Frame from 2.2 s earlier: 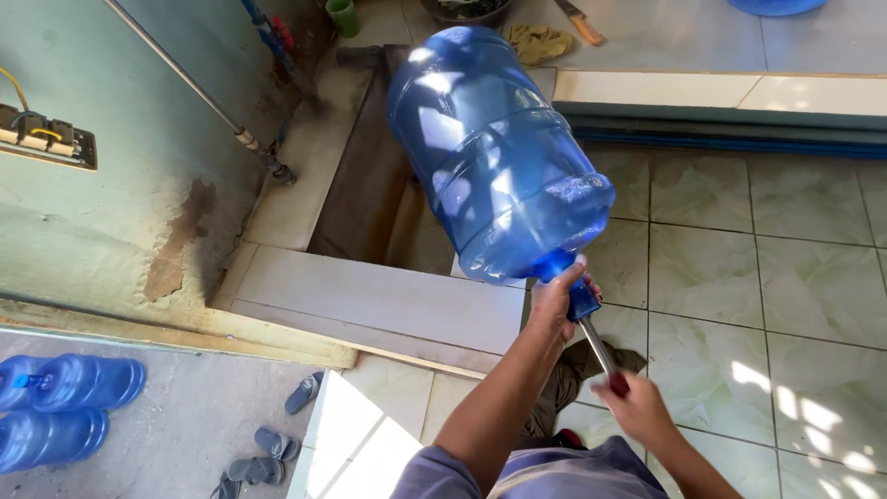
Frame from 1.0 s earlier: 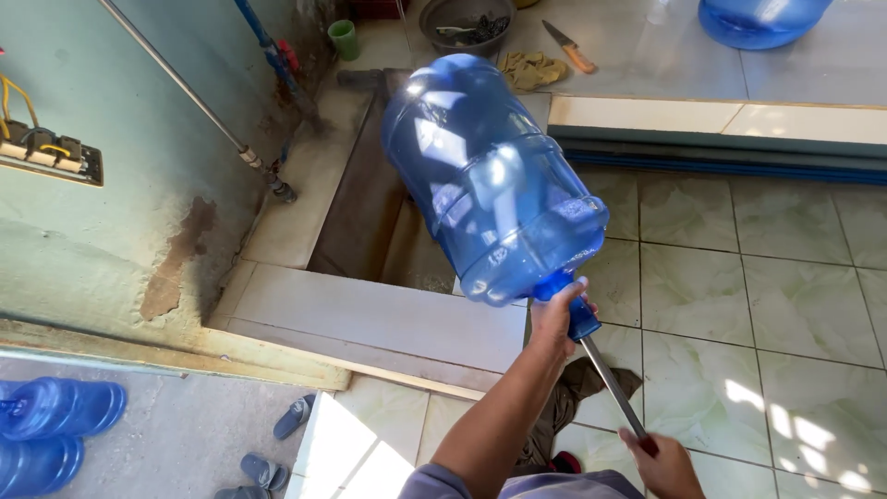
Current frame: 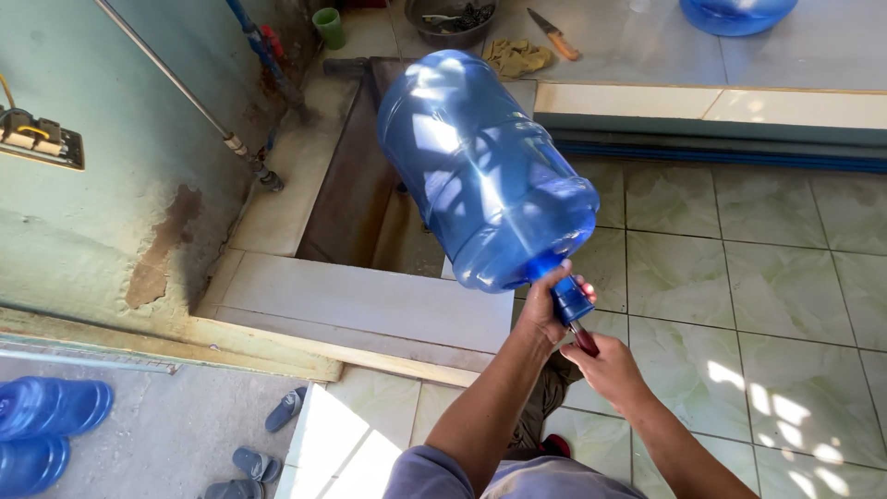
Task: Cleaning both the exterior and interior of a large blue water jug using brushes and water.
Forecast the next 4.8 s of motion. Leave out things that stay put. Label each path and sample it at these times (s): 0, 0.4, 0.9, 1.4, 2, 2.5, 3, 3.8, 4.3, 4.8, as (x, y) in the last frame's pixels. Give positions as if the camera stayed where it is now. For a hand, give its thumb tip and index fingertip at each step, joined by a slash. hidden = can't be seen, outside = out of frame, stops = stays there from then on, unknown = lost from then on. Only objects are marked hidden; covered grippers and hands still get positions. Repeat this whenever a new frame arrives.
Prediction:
large blue water jug: (485, 175) (478, 178) (482, 173) (478, 175) (461, 179) (464, 173) (500, 172) (490, 166) (472, 173) (486, 164)
long metal bottle brush with red handle: (577, 328) (578, 325) (577, 328) (580, 325) (589, 341) (592, 343) (604, 345) (594, 338) (585, 345) (591, 330)
left hand: (568, 263)/(569, 268) (570, 261)/(566, 265) (564, 265)/(567, 270) (567, 260)/(564, 263) (559, 258)/(559, 262) (565, 256)/(564, 260) (587, 263)/(586, 266) (580, 256)/(576, 261) (564, 264)/(567, 266) (576, 255)/(570, 257)
right hand: (572, 358)/(584, 373) (583, 365)/(603, 382) (567, 349)/(583, 361) (584, 368)/(606, 378) (615, 413)/(627, 425) (607, 395)/(624, 413) (614, 412)/(630, 425) (614, 420)/(631, 428) (608, 423)/(624, 427) (604, 393)/(624, 416)

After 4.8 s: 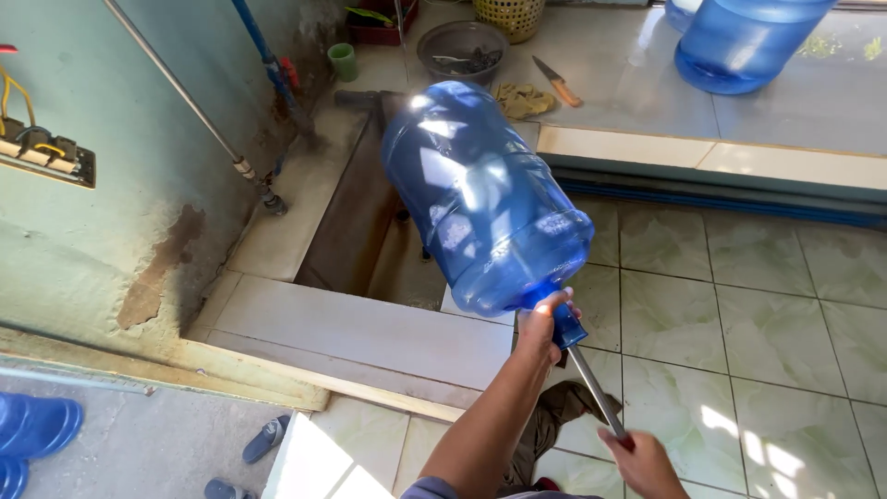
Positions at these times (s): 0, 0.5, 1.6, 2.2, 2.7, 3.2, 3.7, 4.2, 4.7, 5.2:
large blue water jug: (486, 201) (486, 209) (493, 205) (491, 203) (497, 205) (473, 209) (469, 206) (471, 194) (468, 187) (473, 184)
long metal bottle brush with red handle: (582, 366) (578, 366) (585, 358) (586, 366) (589, 367) (615, 352) (595, 348) (570, 350) (575, 333) (566, 333)
left hand: (570, 291)/(564, 293) (564, 289)/(566, 293) (568, 284)/(569, 293) (566, 283)/(568, 293) (574, 289)/(572, 293) (563, 274)/(563, 281) (558, 271)/(557, 274) (547, 258)/(547, 265) (551, 256)/(549, 261) (555, 256)/(552, 260)
right hand: (594, 431)/(614, 455) (586, 433)/(603, 442) (587, 411)/(606, 419) (600, 442)/(615, 449) (595, 428)/(606, 437) (674, 417)/(691, 422) (631, 416)/(647, 432) (601, 429)/(618, 458) (600, 411)/(617, 430) (583, 393)/(602, 414)

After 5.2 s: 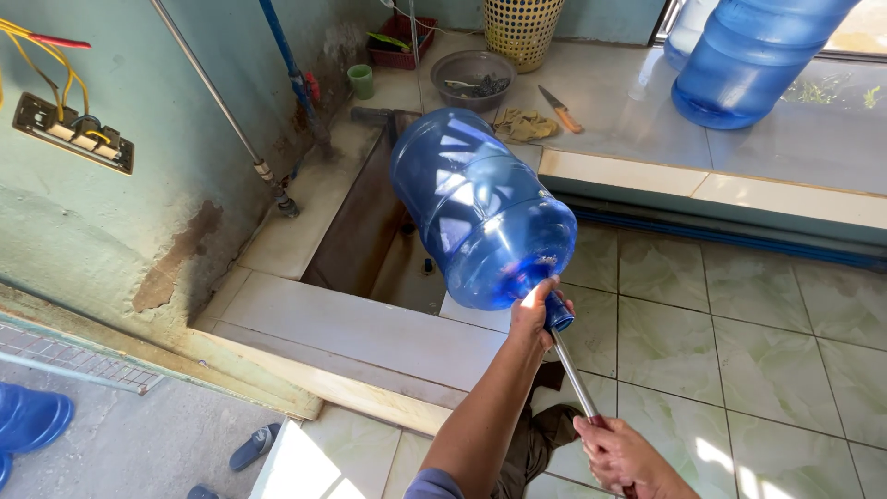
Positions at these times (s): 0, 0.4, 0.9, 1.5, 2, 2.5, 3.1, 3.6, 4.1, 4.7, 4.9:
large blue water jug: (482, 209) (490, 214) (471, 220) (473, 219) (476, 220) (474, 225) (469, 218) (465, 220) (467, 221) (483, 214) (480, 217)
long metal bottle brush with red handle: (565, 358) (571, 360) (586, 350) (593, 357) (572, 372) (591, 365) (572, 363) (563, 368) (570, 365) (570, 371) (592, 357)
right hand: (580, 419)/(598, 441) (577, 407)/(600, 429) (634, 401)/(646, 404) (627, 427)/(642, 445) (597, 444)/(615, 468) (621, 426)/(638, 444) (607, 433)/(624, 457) (589, 441)/(605, 467) (595, 431)/(609, 455) (593, 446)/(605, 472) (637, 423)/(653, 435)

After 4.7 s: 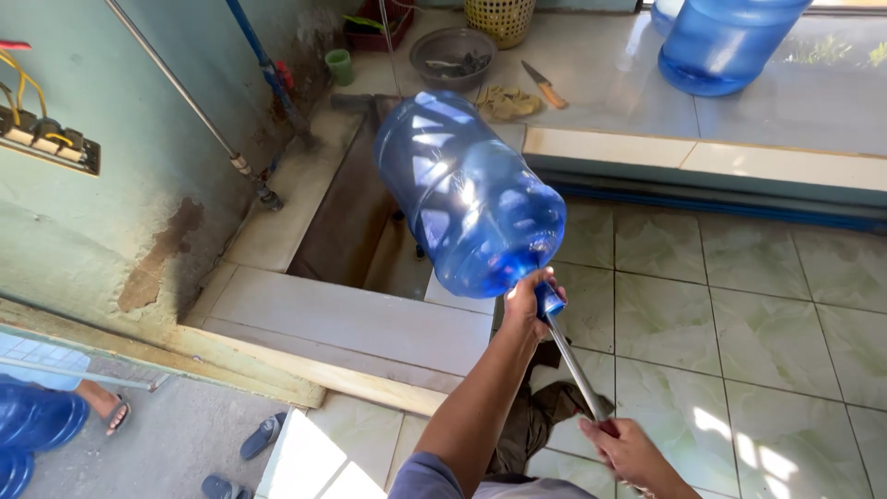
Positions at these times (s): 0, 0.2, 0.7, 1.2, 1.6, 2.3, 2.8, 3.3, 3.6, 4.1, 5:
large blue water jug: (470, 195) (468, 199) (460, 202) (468, 198) (466, 185) (464, 187) (474, 187) (486, 191) (511, 188) (509, 189) (496, 143)
long metal bottle brush with red handle: (565, 351) (587, 335) (561, 348) (567, 353) (585, 338) (577, 349) (585, 352) (593, 354) (640, 327) (633, 317) (636, 251)
left hand: (549, 272)/(547, 275) (552, 271)/(550, 274) (537, 274)/(540, 277) (548, 265)/(544, 268) (550, 245)/(546, 250) (548, 250)/(549, 253) (556, 255)/(557, 261) (571, 255)/(568, 259) (606, 243)/(605, 249) (612, 239)/(611, 245) (603, 182)/(602, 182)
right hand: (590, 423)/(603, 448) (634, 399)/(650, 409) (591, 419)/(611, 445) (607, 418)/(614, 426) (647, 451)/(657, 467) (621, 435)/(640, 466) (634, 425)/(645, 437) (638, 427)/(647, 446) (705, 394)/(728, 416) (702, 372)/(724, 390) (716, 290)/(734, 299)

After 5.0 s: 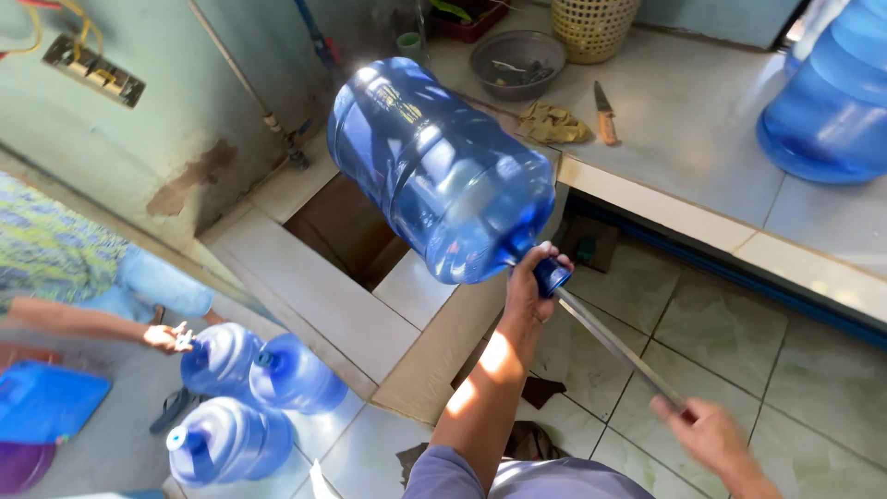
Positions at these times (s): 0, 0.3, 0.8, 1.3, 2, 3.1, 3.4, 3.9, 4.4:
large blue water jug: (442, 172) (455, 212) (452, 231) (466, 230) (447, 233) (428, 252) (450, 249) (436, 256) (435, 237)
long metal bottle brush with red handle: (599, 327) (614, 322) (612, 314) (614, 331) (594, 326) (586, 342) (593, 353) (616, 304) (616, 306)
left hand: (546, 245)/(550, 245) (540, 246)/(542, 250) (546, 250)/(545, 258) (551, 251)/(546, 257) (544, 255)/(536, 261) (536, 284)/(527, 286) (538, 291)/(536, 290) (533, 266)/(531, 271) (533, 261)/(529, 265)
right hand: (662, 407)/(683, 425) (700, 390)/(724, 403) (702, 384)/(724, 394) (685, 401)/(714, 425) (656, 370)/(678, 387) (624, 376)/(647, 394) (637, 391)/(668, 413) (724, 326)/(748, 336) (717, 328)/(738, 339)

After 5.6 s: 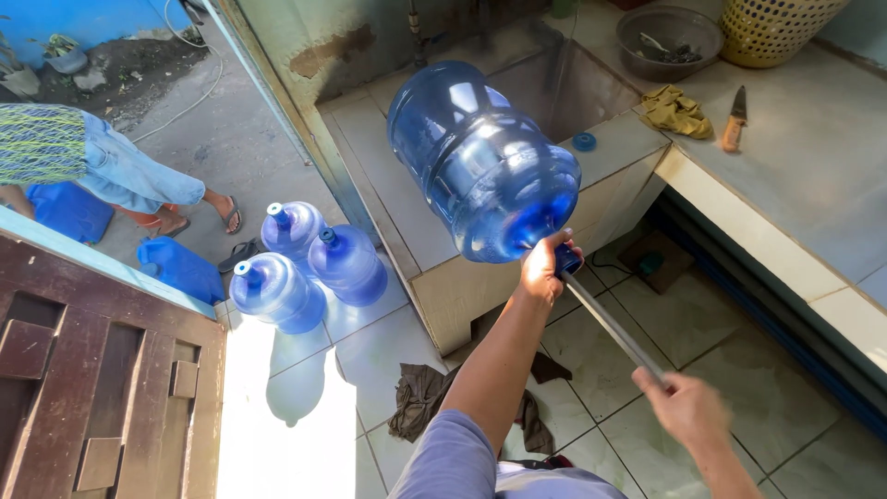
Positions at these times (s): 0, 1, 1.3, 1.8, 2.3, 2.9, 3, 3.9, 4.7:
large blue water jug: (484, 164) (478, 167) (491, 166) (479, 172) (476, 166) (489, 161) (482, 159) (481, 164) (492, 145)
long metal bottle brush with red handle: (597, 310) (585, 308) (583, 319) (608, 303) (572, 324) (599, 318) (581, 320) (612, 310) (565, 322)
left hand: (569, 232)/(563, 236) (563, 245)/(560, 249) (571, 246)/(565, 248) (572, 243)/(561, 247) (552, 245)/(554, 249) (569, 225)/(562, 228) (564, 224)/(560, 226) (560, 234)/(557, 237) (549, 234)/(549, 236)
right hand: (642, 375)/(662, 405) (610, 356)/(628, 383) (591, 370)/(610, 402) (649, 351)/(665, 368) (586, 373)/(610, 405) (645, 400)/(670, 432) (626, 414)/(644, 446) (660, 365)/(680, 388) (578, 390)/(592, 423)

